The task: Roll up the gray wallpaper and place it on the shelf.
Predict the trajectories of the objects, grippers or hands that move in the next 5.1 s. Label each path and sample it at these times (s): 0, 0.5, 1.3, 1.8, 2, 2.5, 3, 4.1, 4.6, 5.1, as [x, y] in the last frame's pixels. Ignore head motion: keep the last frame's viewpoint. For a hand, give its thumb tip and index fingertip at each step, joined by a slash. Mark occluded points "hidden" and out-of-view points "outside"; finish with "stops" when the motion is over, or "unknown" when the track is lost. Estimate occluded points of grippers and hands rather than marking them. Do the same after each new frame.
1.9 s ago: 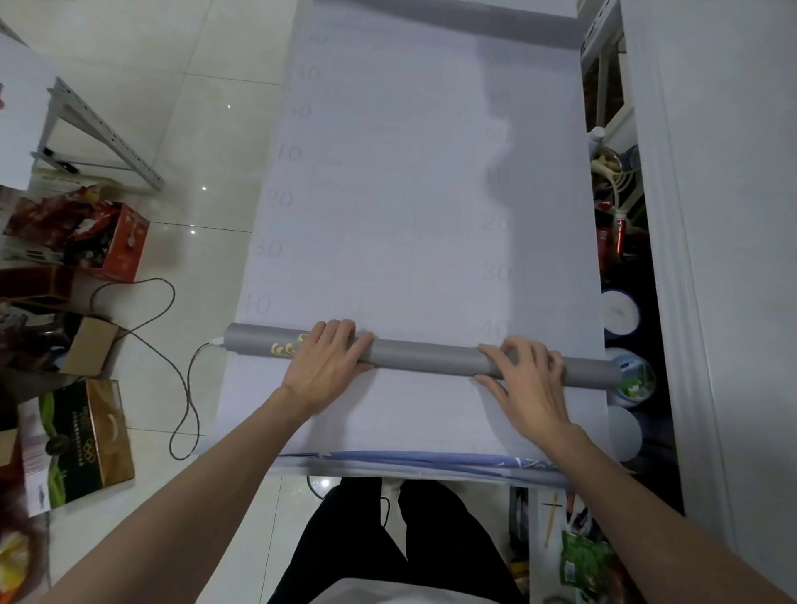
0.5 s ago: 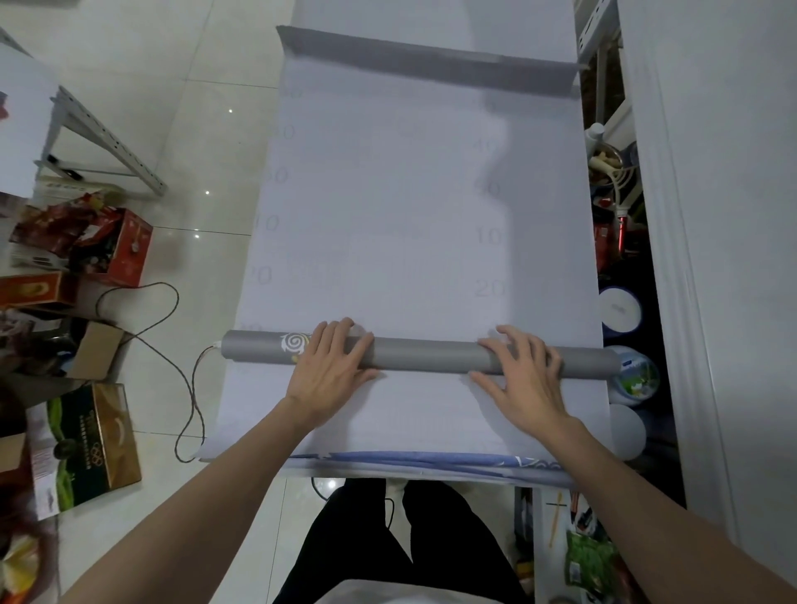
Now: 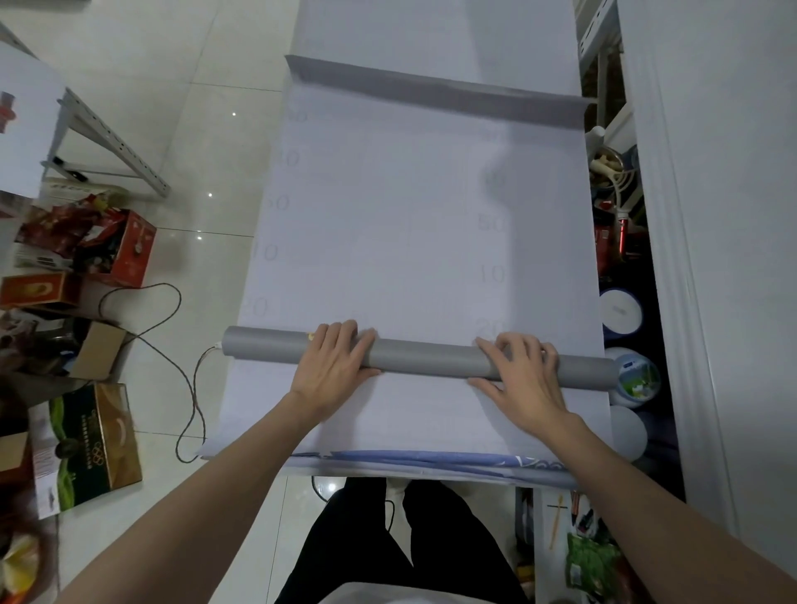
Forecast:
gray wallpaper with gold ornaments: [421, 359] [420, 358] [418, 357] [417, 353] [415, 352] [416, 352] [419, 352] [420, 355] [419, 353] [423, 335]
left hand: [379, 366]/[363, 335] [374, 362]/[366, 332] [379, 358]/[365, 331] [368, 350]/[361, 330] [373, 359]/[358, 329] [369, 356]/[357, 329] [369, 354]/[357, 332] [371, 357]/[354, 326] [364, 353]/[349, 333] [361, 349]/[362, 314]
right hand: [474, 378]/[484, 346] [476, 368]/[489, 346] [471, 366]/[486, 344] [476, 358]/[486, 343] [468, 371]/[480, 343] [477, 361]/[484, 339] [478, 357]/[483, 341] [468, 364]/[485, 345] [471, 356]/[484, 343] [472, 353]/[473, 318]

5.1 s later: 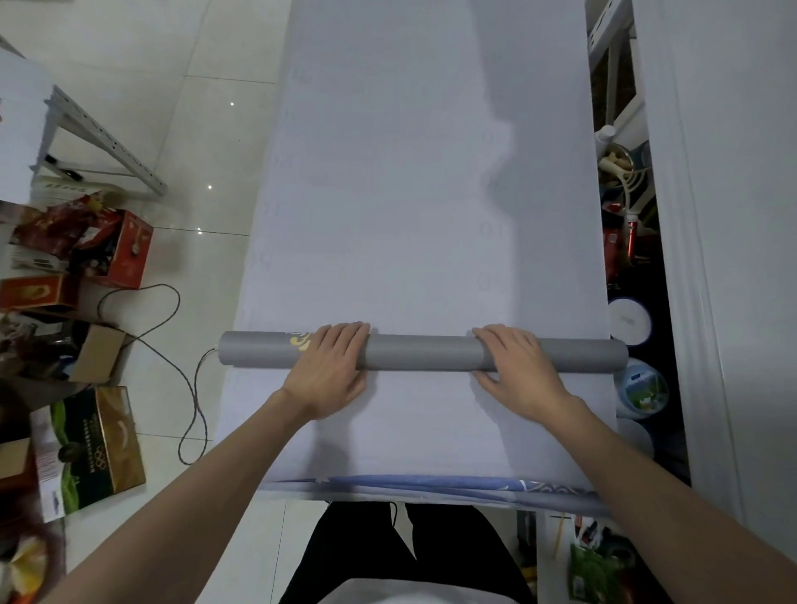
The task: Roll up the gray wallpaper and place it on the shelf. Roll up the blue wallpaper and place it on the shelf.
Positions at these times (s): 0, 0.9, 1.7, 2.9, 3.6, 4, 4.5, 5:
gray wallpaper with gold ornaments: [423, 352] [440, 353] outside hidden hidden hidden hidden hidden
blue wallpaper with ornaments: [430, 193] [430, 193] [430, 193] [449, 305] [408, 488] [407, 471] [405, 422] [410, 386]
left hand: [359, 368]/[360, 331] [346, 325]/[363, 301] outside [364, 465]/[364, 458] [338, 447]/[338, 419] [342, 421]/[336, 396] [347, 406]/[333, 383] [349, 392]/[342, 359]
right hand: [474, 371]/[476, 335] [504, 410]/[516, 389] outside [495, 491]/[493, 475] [489, 412]/[480, 412] [477, 435]/[479, 417] [468, 421]/[481, 391] [465, 392]/[488, 366]

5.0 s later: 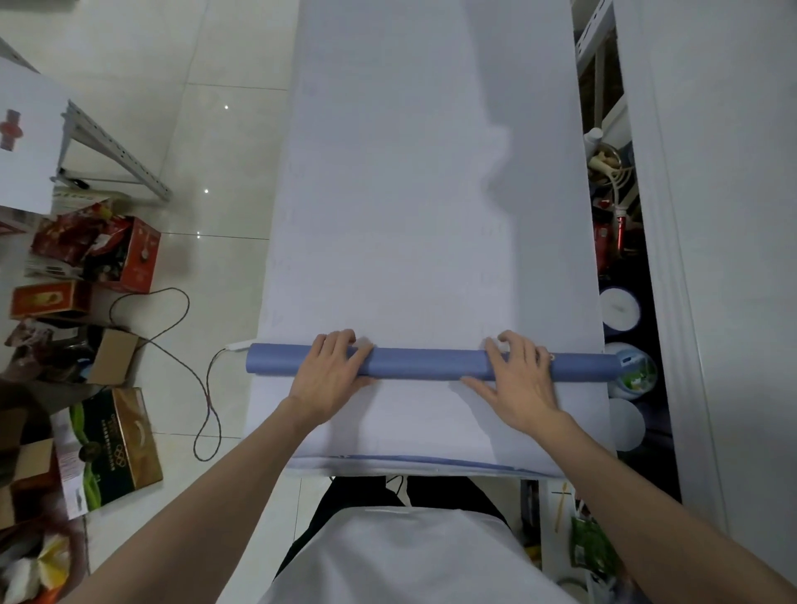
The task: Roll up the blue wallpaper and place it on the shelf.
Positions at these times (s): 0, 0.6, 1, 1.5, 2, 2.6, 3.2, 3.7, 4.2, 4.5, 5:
blue wallpaper with ornaments: [431, 364] [430, 350] [432, 350] [431, 352] [425, 355] [429, 346] [429, 343] [426, 337] [428, 330] [429, 342] [429, 349]
left hand: [368, 378]/[361, 349] [370, 369]/[366, 333] [373, 357]/[371, 330] [382, 350]/[363, 332] [377, 365]/[363, 333] [378, 344]/[374, 322] [378, 348]/[378, 321] [380, 349]/[369, 315] [377, 341]/[371, 310] [384, 351]/[377, 324] [380, 366]/[377, 330]
right hand: [473, 375]/[493, 351] [480, 371]/[494, 339] [484, 358]/[495, 338] [486, 367]/[500, 338] [481, 378]/[496, 340] [484, 350]/[495, 329] [484, 356]/[493, 330] [482, 356]/[491, 319] [481, 345]/[493, 316] [484, 348]/[492, 326] [489, 369]/[502, 336]

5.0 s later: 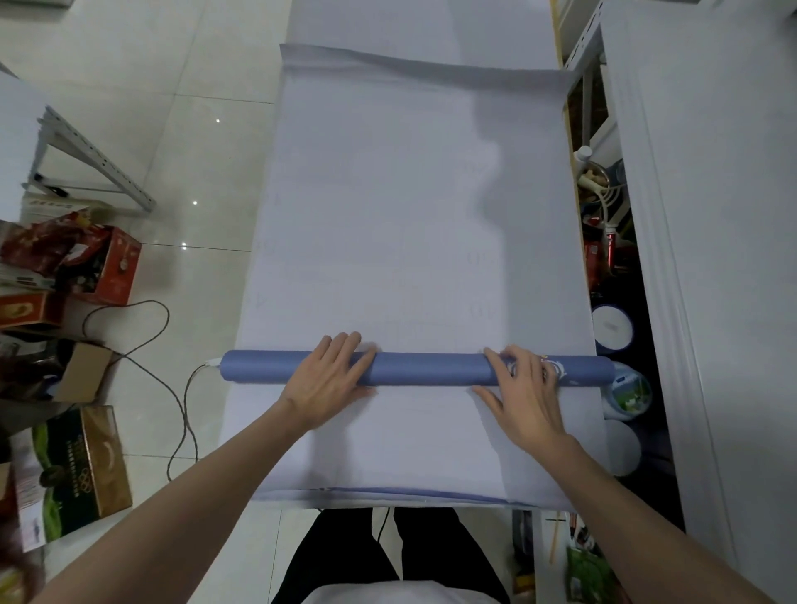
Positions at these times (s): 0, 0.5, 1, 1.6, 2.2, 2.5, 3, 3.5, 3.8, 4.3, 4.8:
blue wallpaper with ornaments: [417, 369] [419, 369] [420, 356] [418, 358] [418, 366] [416, 375] [417, 378] [412, 387] [413, 382] stops
left hand: [366, 388]/[363, 349] [365, 381]/[367, 345] [367, 368]/[354, 339] [371, 367]/[355, 340] [371, 375]/[357, 347] [368, 375]/[360, 350] [372, 390]/[369, 359] [374, 399]/[367, 363] [376, 390]/[362, 363] stops
right hand: [480, 390]/[494, 356] [486, 388]/[495, 354] [486, 365]/[496, 345] [477, 376]/[489, 343] [471, 376]/[478, 355] [467, 376]/[472, 356] [462, 388]/[467, 364] [452, 404]/[458, 370] [458, 390]/[464, 370] [448, 394]/[457, 364] [454, 391]/[464, 365]

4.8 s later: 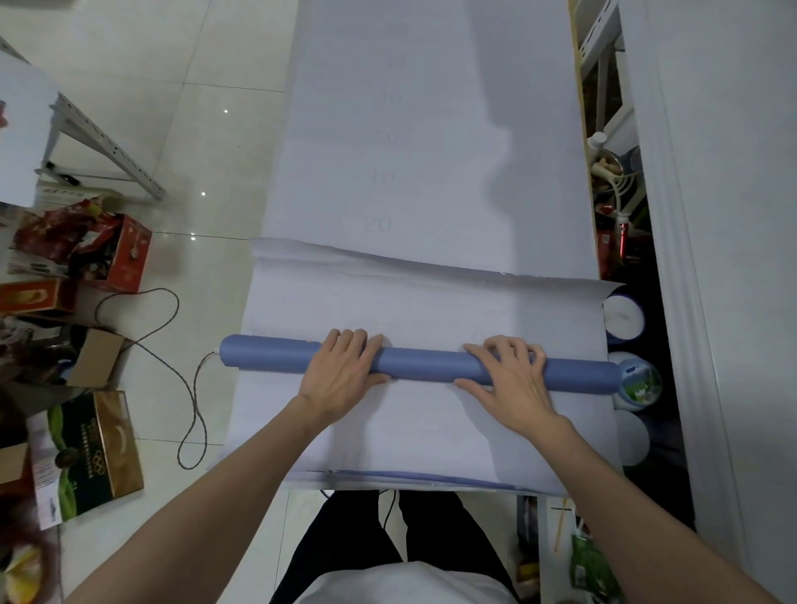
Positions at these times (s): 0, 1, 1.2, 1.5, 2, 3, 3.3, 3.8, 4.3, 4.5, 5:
blue wallpaper with ornaments: [421, 365] [425, 361] [422, 357] [424, 356] [427, 354] [379, 359] [571, 456] outside outside outside outside
left hand: [388, 370]/[371, 343] [384, 366]/[367, 345] [384, 370]/[366, 341] [381, 359]/[366, 341] [371, 367]/[370, 333] [304, 343]/[319, 319] [500, 418]/[514, 366] outside outside outside [508, 435]/[516, 434]
right hand: [462, 376]/[472, 351] [473, 363]/[487, 348] [470, 374]/[485, 343] [475, 360]/[490, 343] [475, 372]/[487, 337] [452, 403]/[461, 375] [611, 541]/[661, 509] outside outside outside [649, 533]/[652, 523]

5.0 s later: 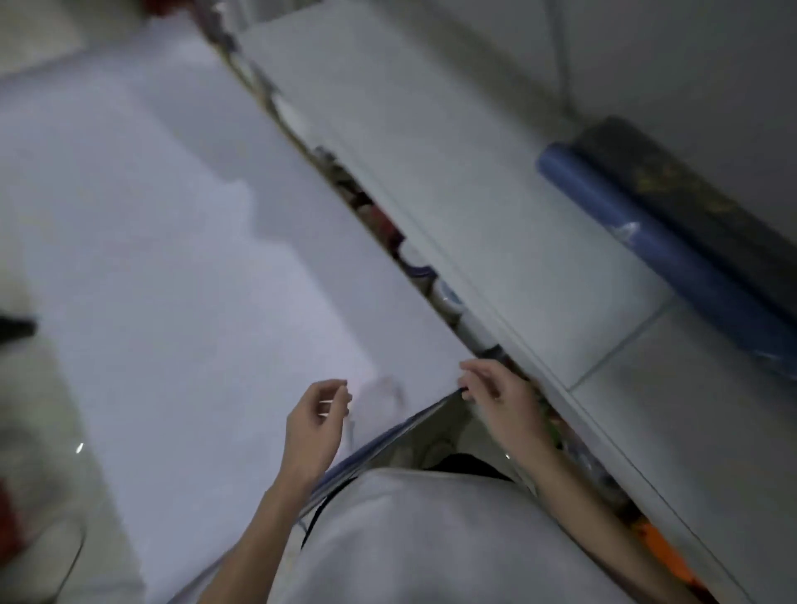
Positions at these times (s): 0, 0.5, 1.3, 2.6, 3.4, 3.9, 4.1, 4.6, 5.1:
blue wallpaper with ornaments: [205, 268] [211, 298] [295, 422] [285, 396] [275, 367] [273, 357] [271, 358] [268, 353] [266, 346]
left hand: [343, 392]/[348, 387] [294, 487]/[284, 486] [259, 479]/[247, 458] [252, 430]/[232, 423] [238, 399]/[228, 387] [239, 391]/[225, 380] [239, 393]/[221, 384] [235, 382]/[219, 380] [233, 371]/[216, 366]
right hand: [466, 379]/[459, 371] [395, 422]/[396, 423] [359, 384]/[357, 372] [343, 372]/[349, 340] [334, 331]/[338, 316] [328, 325]/[328, 310] [331, 331]/[326, 308] [322, 316]/[325, 302] [322, 304]/[324, 293]

